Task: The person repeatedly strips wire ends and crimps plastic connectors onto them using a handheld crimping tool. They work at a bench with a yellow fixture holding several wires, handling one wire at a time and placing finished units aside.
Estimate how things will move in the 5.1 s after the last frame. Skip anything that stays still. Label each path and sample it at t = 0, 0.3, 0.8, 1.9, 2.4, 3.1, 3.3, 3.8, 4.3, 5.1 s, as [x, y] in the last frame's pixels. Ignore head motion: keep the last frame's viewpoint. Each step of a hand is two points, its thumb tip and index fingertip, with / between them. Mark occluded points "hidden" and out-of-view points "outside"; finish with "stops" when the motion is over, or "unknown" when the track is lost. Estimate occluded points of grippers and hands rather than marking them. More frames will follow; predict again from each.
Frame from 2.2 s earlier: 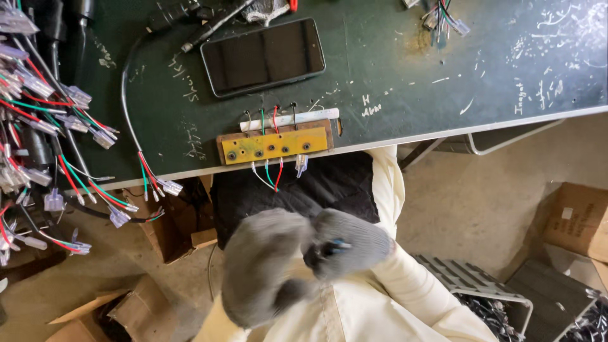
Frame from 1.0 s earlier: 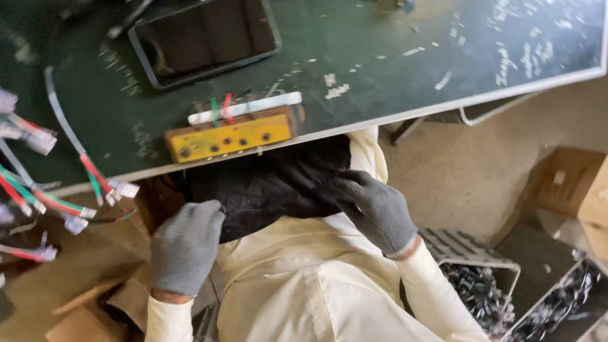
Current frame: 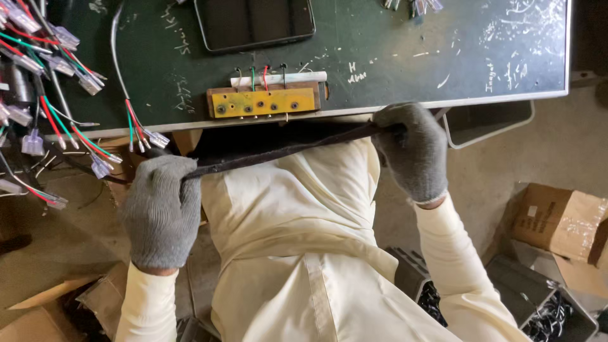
black cloth: [280, 147] [287, 163] [292, 186] [280, 164] stops
black key switch with wire harness: [114, 43] [114, 43] [114, 43] [114, 43] [114, 43] [75, 4] [221, 24] [288, 216] [282, 200] [294, 177]
black-headed keys on a ring: hidden hidden hidden hidden hidden outside outside [361, 154] [330, 159] [320, 158]
left hand: [195, 173]/[190, 164] [216, 225]/[219, 212] [242, 258]/[237, 251] [226, 149]/[213, 154] [236, 172]/[226, 164] [95, 64]/[80, 67] [238, 145]/[230, 144] [246, 182]/[240, 203] [258, 172]/[247, 170] [278, 176]/[275, 168]
right hand: [378, 132]/[383, 121] [400, 180]/[400, 174] [380, 238]/[371, 219] [376, 132]/[385, 127] [337, 154]/[333, 140] [302, 191]/[299, 177] [316, 180]/[313, 146] [376, 173]/[354, 199] [302, 191]/[293, 181] [288, 184]/[289, 162]

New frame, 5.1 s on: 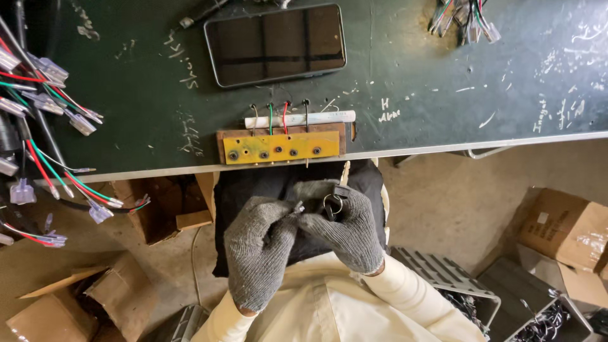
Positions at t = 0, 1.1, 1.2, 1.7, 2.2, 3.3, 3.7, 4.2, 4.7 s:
black key switch with wire harness: [309, 217] [308, 223] [307, 222] [308, 224] [307, 224] [308, 224] [306, 230] [307, 223] [310, 223]
black-headed keys on a ring: [338, 193] [331, 198] [331, 196] [334, 197] [337, 200] [340, 182] [350, 185] [350, 191] [346, 181]
left hand: [292, 217]/[290, 210] [293, 224]/[288, 222] [292, 223]/[287, 222] [292, 224]/[287, 222] [289, 221]/[285, 219] [287, 212]/[287, 205] [261, 214]/[260, 211] [271, 212]/[270, 208] [281, 213]/[282, 212]
right hand: [302, 221]/[304, 195] [303, 225]/[304, 213] [302, 225]/[303, 214] [302, 228]/[303, 215] [301, 225]/[304, 209] [314, 204]/[309, 199] [323, 204]/[307, 189] [314, 225]/[300, 208] [320, 196]/[310, 192]

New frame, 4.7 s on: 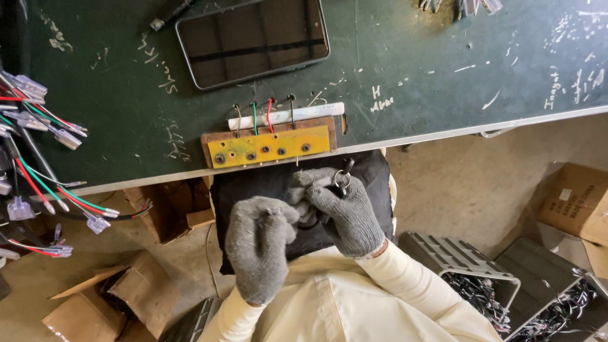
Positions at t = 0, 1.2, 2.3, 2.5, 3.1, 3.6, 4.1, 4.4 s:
black key switch with wire harness: [309, 220] [303, 188] [301, 190] [300, 191] [299, 201] [303, 203] [300, 202] [312, 197]
black-headed keys on a ring: [344, 175] [339, 167] [338, 171] [338, 169] [347, 175] [315, 223] [295, 212] [292, 219]
left hand: [277, 213]/[279, 211] [278, 177]/[268, 182] [264, 172]/[257, 179] [257, 174]/[252, 184] [250, 166]/[242, 170] [316, 235]/[299, 237] [248, 217]/[240, 199] [308, 236]/[287, 219]
right hand: [317, 192]/[309, 188] [299, 173]/[298, 173] [299, 174]/[296, 171] [298, 173]/[296, 168] [315, 180]/[308, 175] [291, 239]/[281, 192] [294, 243]/[302, 231] [288, 255]/[285, 238]

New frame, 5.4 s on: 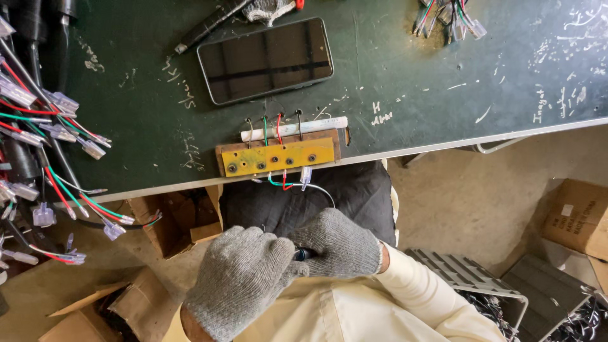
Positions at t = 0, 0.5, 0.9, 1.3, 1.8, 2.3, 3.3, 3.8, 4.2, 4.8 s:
black key switch with wire harness: [331, 204] [331, 205] [324, 201] [315, 207] [324, 203] [313, 215] [310, 214] [310, 216] [311, 215] [316, 209]
black-headed keys on a ring: [283, 255] [276, 261] [171, 284] [269, 259] [307, 244] [324, 262] [317, 261] [315, 262] [317, 262] [319, 256]
left hand: [294, 270]/[280, 253] [269, 270]/[260, 271] [181, 249]/[172, 231] [282, 254]/[266, 232] [307, 248]/[299, 224] [266, 186]/[272, 197] [272, 186]/[276, 200] [260, 191]/[265, 197] [260, 192]/[264, 200] [255, 200]/[254, 198]
right hand: [288, 270]/[303, 257] [289, 265]/[288, 254] [293, 257]/[297, 251] [288, 266]/[293, 254] [285, 261]/[288, 244] [293, 287]/[293, 279] [289, 289]/[287, 282] [289, 292]/[286, 284] [291, 292]/[288, 284] [292, 276]/[295, 264]

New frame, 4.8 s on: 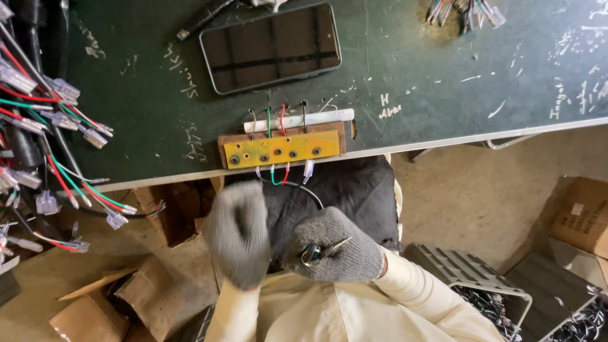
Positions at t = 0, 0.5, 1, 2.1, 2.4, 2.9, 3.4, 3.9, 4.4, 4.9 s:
black key switch with wire harness: [319, 204] [331, 200] [341, 190] [347, 268] [602, 105] outside stops
black key switch with wire harness: hidden hidden hidden hidden hidden hidden outside outside [358, 206] [302, 243]
black-headed keys on a ring: [321, 252] hidden hidden [460, 323] [432, 104] outside outside outside outside hidden
left hand: [258, 193]/[257, 191] [319, 275]/[310, 263] [299, 234]/[278, 245] [338, 251]/[332, 248] [382, 223]/[371, 194] [359, 187]/[346, 153] outside outside [315, 202]/[311, 196] [268, 196]/[253, 188]
right hand: [293, 269]/[297, 258] [295, 257]/[295, 238] [292, 249]/[289, 230] outside/[418, 315] [571, 282]/[544, 140] [419, 133]/[459, 89] [377, 116]/[389, 96] [379, 127]/[400, 97] [481, 150]/[428, 139] [328, 248]/[314, 243]

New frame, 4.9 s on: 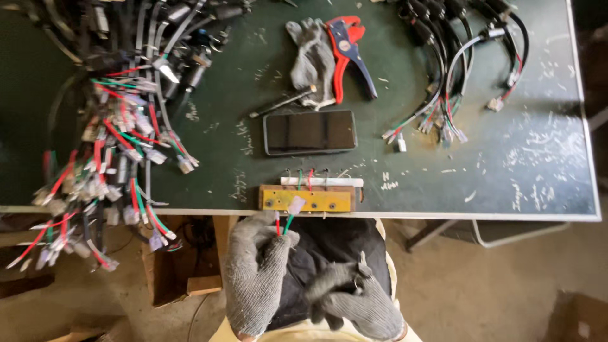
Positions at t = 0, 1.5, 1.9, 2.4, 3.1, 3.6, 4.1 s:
black key switch with wire harness: [309, 290] [326, 260] [329, 262] [329, 264] [327, 264] stops
left hand: [287, 239]/[277, 229] [317, 262]/[321, 246] [317, 257]/[316, 246] [314, 260]/[311, 255] [308, 258]/[305, 255] stops
right hand: [330, 302]/[317, 296] [318, 261]/[318, 250] [324, 261]/[324, 250] [324, 265]/[327, 256] [321, 267]/[324, 258] [320, 266]/[324, 258] [316, 267]/[318, 259]

